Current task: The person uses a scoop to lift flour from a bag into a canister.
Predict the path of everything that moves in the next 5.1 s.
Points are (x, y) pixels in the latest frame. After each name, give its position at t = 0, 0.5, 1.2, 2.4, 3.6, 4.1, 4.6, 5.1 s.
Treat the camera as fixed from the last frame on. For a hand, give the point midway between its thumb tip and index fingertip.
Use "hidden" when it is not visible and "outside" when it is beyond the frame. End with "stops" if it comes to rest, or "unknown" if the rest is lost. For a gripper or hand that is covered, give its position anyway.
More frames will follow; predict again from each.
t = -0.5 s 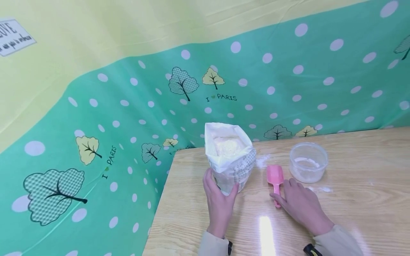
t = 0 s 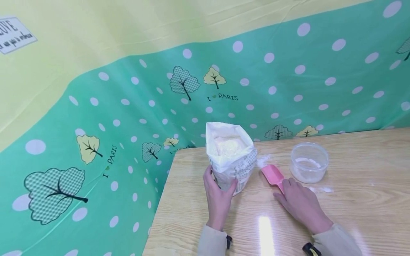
pink plastic scoop: (275, 178) (272, 180) (273, 180) (273, 177) (278, 164) (278, 156) (275, 152) (273, 149)
right hand: (279, 194) (283, 190) (283, 189) (282, 185) (289, 175) (290, 169) (287, 164) (284, 161)

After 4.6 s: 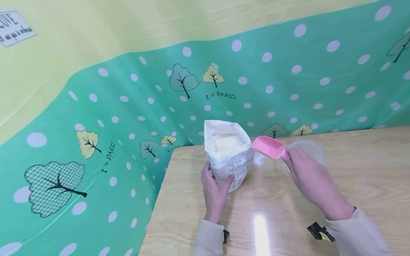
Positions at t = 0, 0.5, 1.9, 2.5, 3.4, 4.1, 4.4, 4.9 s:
pink plastic scoop: (272, 149) (270, 146) (252, 146) (249, 144) (246, 145) (242, 146) (241, 145) (238, 146)
right hand: (284, 160) (281, 158) (262, 151) (258, 148) (256, 145) (251, 145) (248, 147) (243, 149)

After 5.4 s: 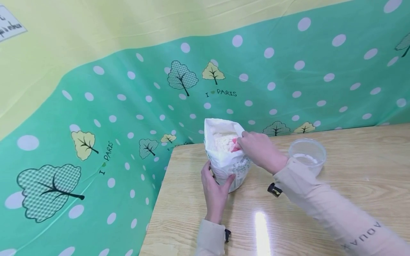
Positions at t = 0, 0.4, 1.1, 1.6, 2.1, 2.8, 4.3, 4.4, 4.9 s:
pink plastic scoop: (235, 145) (233, 145) (229, 146) (229, 145) (231, 144) (232, 143) (241, 140) (242, 140) (247, 139)
right hand: (238, 148) (235, 147) (229, 149) (231, 147) (235, 145) (239, 141) (250, 139) (251, 140) (257, 140)

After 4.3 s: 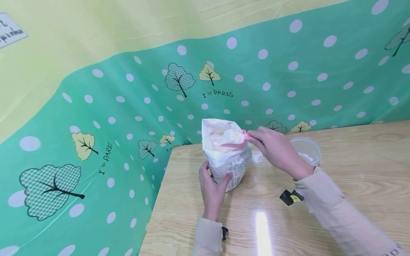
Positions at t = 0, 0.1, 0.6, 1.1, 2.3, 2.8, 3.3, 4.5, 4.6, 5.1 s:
pink plastic scoop: (236, 139) (237, 139) (243, 138) (248, 138) (264, 136) (275, 137) (284, 138) (308, 143) (309, 143) (314, 147)
right hand: (245, 138) (246, 139) (253, 139) (257, 139) (277, 138) (289, 139) (300, 140) (323, 143) (324, 143) (327, 146)

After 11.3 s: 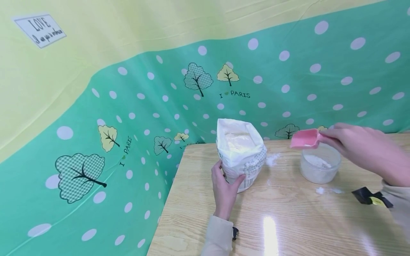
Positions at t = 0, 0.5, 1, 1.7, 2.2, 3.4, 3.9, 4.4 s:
pink plastic scoop: (308, 139) (294, 134) (281, 134) (276, 133) (266, 133) (259, 140) (256, 140) (252, 140)
right hand: (320, 138) (305, 135) (292, 136) (286, 136) (276, 137) (270, 143) (265, 140) (259, 140)

